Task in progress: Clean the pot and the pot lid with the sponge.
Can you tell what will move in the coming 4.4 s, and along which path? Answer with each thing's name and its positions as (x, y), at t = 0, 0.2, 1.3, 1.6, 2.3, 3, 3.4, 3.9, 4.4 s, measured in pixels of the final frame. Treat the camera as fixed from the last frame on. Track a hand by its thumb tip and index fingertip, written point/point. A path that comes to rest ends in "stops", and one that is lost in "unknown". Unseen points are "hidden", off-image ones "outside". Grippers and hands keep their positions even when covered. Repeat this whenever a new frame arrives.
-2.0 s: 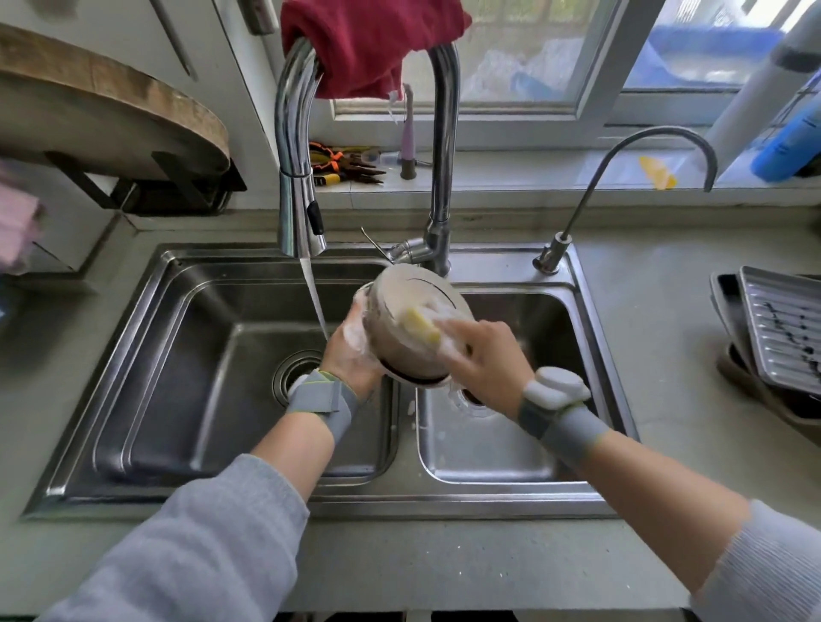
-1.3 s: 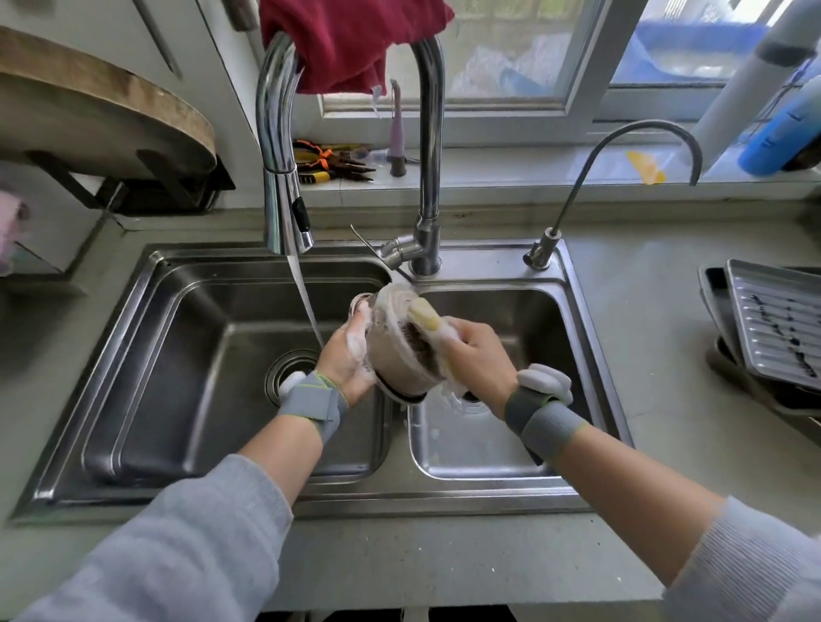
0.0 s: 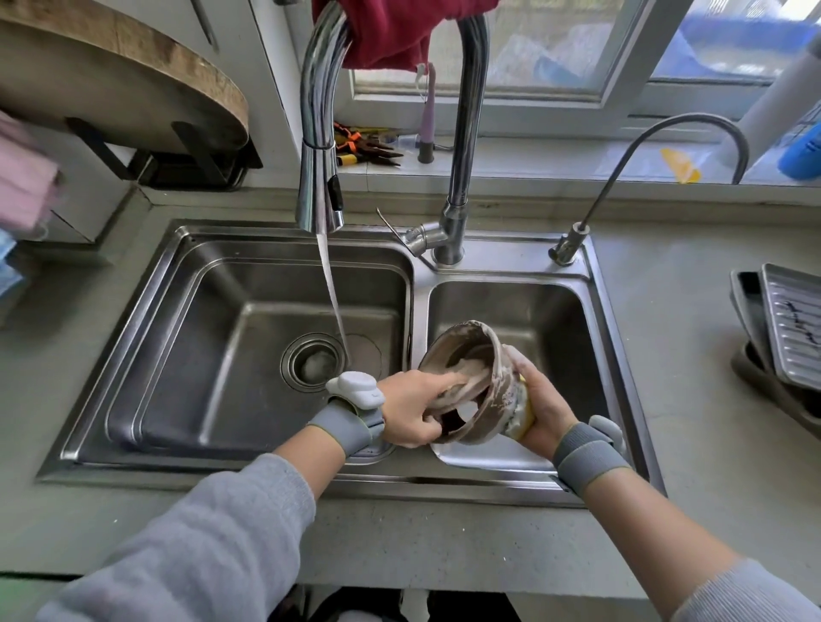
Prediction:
round beige pot: (470, 383) (468, 387) (437, 393) (405, 417) stops
flat round pot lid: (462, 385) (443, 367) (391, 395) (378, 414) (416, 330) (418, 345) (402, 307) (278, 397) hidden
yellow sponge: (518, 408) (521, 413) (456, 398) (486, 390) (465, 307) (461, 319) (454, 316) (398, 384) (394, 452)
left hand: (436, 416)/(470, 374) (439, 362)/(432, 375) (371, 351)/(380, 366) (371, 366)/(366, 387) (417, 266)/(421, 290) (406, 299)/(410, 296) (390, 292)/(385, 290) (268, 365)/(294, 364) (362, 386)/(358, 387)
right hand: (502, 348)/(485, 363) (507, 350)/(481, 368) (460, 357)/(444, 369) (478, 386)/(473, 402) (456, 315)/(447, 315) (453, 323)/(453, 321) (449, 319)/(437, 313) (408, 399)/(397, 378) (400, 440)/(389, 427)

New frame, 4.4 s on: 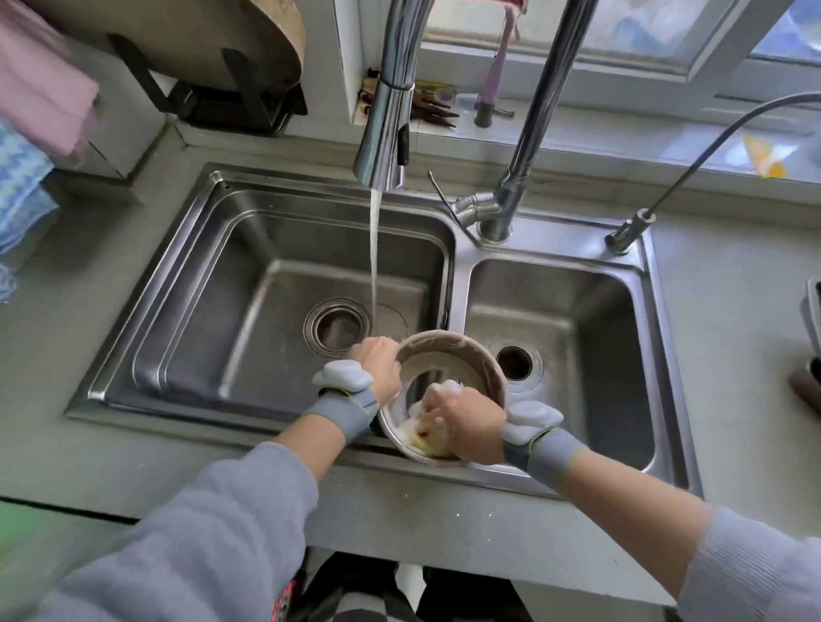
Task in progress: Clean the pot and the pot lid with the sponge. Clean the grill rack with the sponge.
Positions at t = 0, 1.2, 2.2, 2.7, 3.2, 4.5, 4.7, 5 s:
round beige pot: (441, 394) (420, 371) (373, 339) stops
flat round pot lid: hidden hidden (303, 329) (370, 349) stops
yellow sponge: (425, 430) (438, 420) (427, 348) (422, 316) (552, 297) outside outside (579, 329)
ridged metal grill rack: outside outside outside outside outside outside outside (628, 398)
left hand: (395, 358)/(390, 358) (381, 337)/(371, 351) (263, 329)/(284, 316) (363, 342)/(367, 336) (459, 305)/(456, 308) outside/(819, 308) (674, 289)/(671, 300) (460, 337)/(457, 345)
right hand: (432, 418)/(420, 403) (451, 433)/(439, 415) (381, 347)/(377, 344) (412, 299)/(432, 328) (551, 287)/(552, 316) outside outside (586, 332)/(568, 310)

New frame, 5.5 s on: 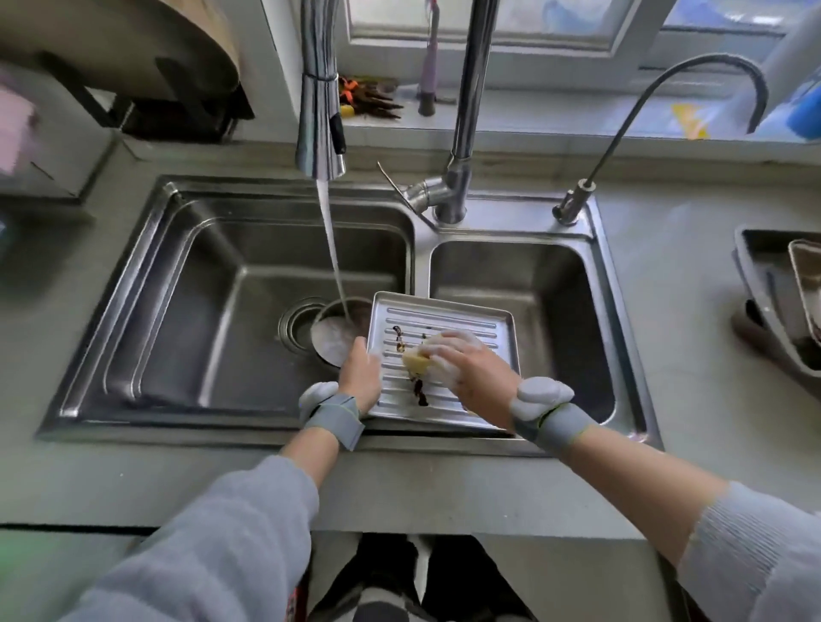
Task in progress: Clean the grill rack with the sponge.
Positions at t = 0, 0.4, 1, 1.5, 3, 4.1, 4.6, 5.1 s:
yellow sponge: (423, 362) (425, 391) (423, 384) (420, 368) (442, 397) (502, 400) (503, 335) (500, 338)
left hand: (371, 350)/(373, 356) (394, 408)/(376, 383) (400, 413)/(364, 399) (399, 413)/(364, 402) (367, 420)/(364, 411) (419, 426)/(407, 324) (420, 389)/(410, 319) (414, 401)/(403, 321)
right hand: (434, 369)/(419, 357) (462, 430)/(432, 430) (428, 397)/(408, 394) (434, 376)/(404, 371) (455, 400)/(426, 397) (532, 410)/(513, 427) (509, 379)/(489, 358) (511, 376)/(484, 346)

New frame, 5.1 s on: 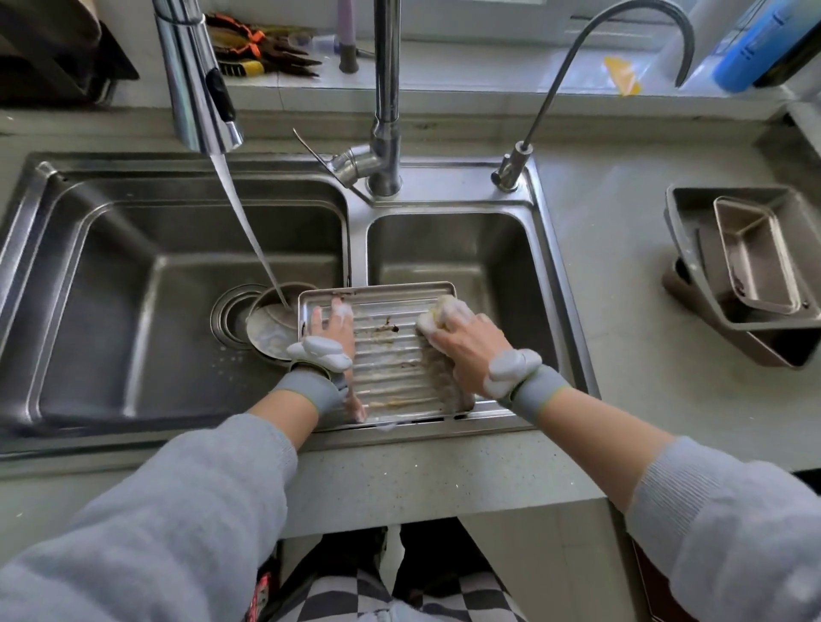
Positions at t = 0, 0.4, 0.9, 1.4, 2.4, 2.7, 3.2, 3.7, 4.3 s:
yellow sponge: (444, 317) (429, 342) (395, 319) (392, 352) (335, 301) (370, 307) (332, 309) (388, 350) (403, 359)
left hand: (359, 391)/(341, 307) (357, 369)/(344, 307) (359, 387)/(345, 303) (357, 392)/(346, 303) (365, 375)/(300, 296) (369, 373)/(304, 296) (371, 368)/(299, 295) (369, 380)/(307, 290) (354, 407)/(312, 297)
right hand: (456, 355)/(429, 327) (442, 362)/(417, 348) (403, 332)/(384, 330) (392, 374)/(377, 362) (358, 327)/(340, 312) (403, 313)/(386, 312) (353, 327)/(323, 312) (404, 363)/(367, 363) (428, 380)/(394, 384)

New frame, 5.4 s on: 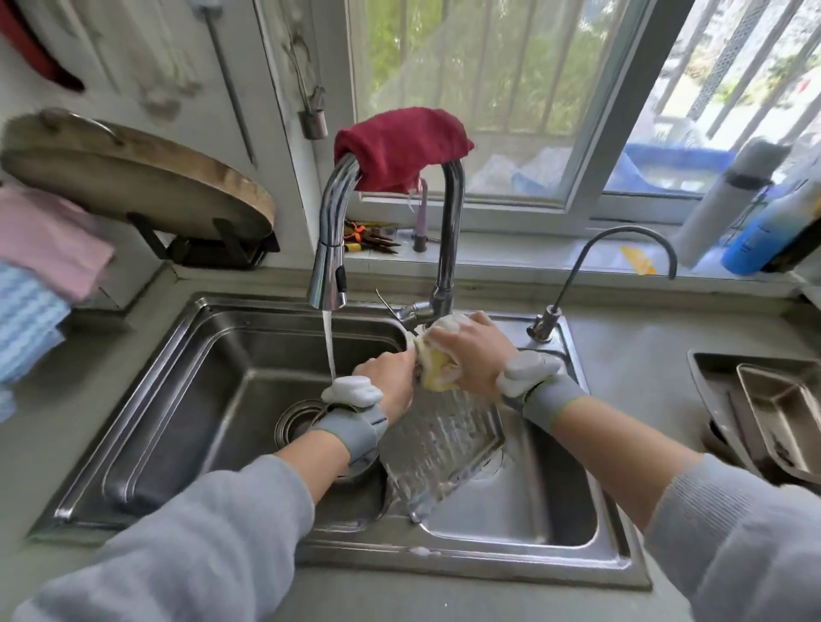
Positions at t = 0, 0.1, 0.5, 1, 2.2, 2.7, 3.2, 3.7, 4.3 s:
yellow sponge: (437, 359) (439, 360) (474, 365) (431, 363) (461, 434) (507, 379) (470, 347) (424, 350) (408, 404)
ridged metal grill rack: (440, 430) (437, 429) (434, 405) (401, 417) (417, 363) (450, 406) (419, 385) (399, 385) (405, 400)
left hand: (403, 369)/(410, 363) (406, 366)/(413, 363) (382, 358)/(379, 383) (405, 357)/(407, 350) (359, 343)/(366, 349) (401, 369)/(402, 384) (484, 441)/(442, 369) (385, 414)/(400, 377) (375, 432)/(393, 384)
right hand: (445, 369)/(427, 345) (448, 362)/(438, 345) (474, 373)/(476, 369) (448, 370)/(436, 370) (455, 431)/(449, 429) (498, 379)/(504, 375) (482, 347)/(487, 351) (425, 369)/(414, 353) (414, 421)/(395, 388)

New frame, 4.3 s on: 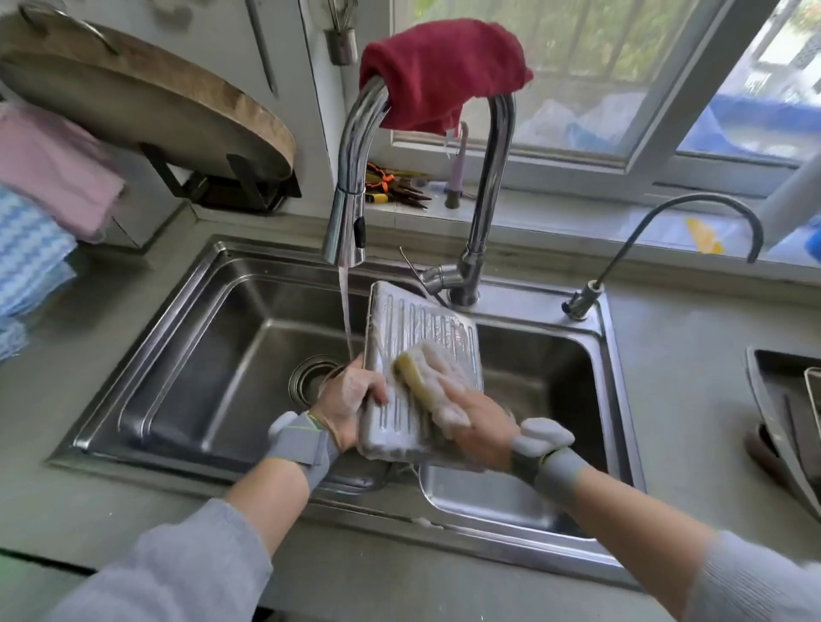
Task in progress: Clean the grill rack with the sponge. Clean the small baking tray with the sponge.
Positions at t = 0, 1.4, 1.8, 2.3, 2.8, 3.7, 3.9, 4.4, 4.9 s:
yellow sponge: (423, 377) (436, 428) (434, 356) (416, 319) (446, 330) (511, 359) (592, 349) outside outside
ridged metal grill rack: (421, 375) (445, 403) (357, 393) (297, 361) (341, 383) (357, 383) (357, 383) (357, 383) hidden
small rectangular baking tray: (815, 400) (815, 400) (815, 400) (815, 400) (815, 400) (815, 400) (815, 400) (815, 400) outside
left hand: (386, 404)/(409, 353) (442, 401)/(446, 392) (333, 398)/(344, 384) (301, 374)/(309, 365) (372, 423)/(377, 401) (388, 388)/(387, 395) (453, 350)/(457, 358) outside outside/(799, 407)
right hand: (428, 396)/(411, 358) (433, 465)/(436, 427) (432, 361)/(418, 372) (413, 327)/(406, 305) (450, 347)/(438, 345) (514, 366)/(495, 351) (596, 359)/(573, 352) outside outside

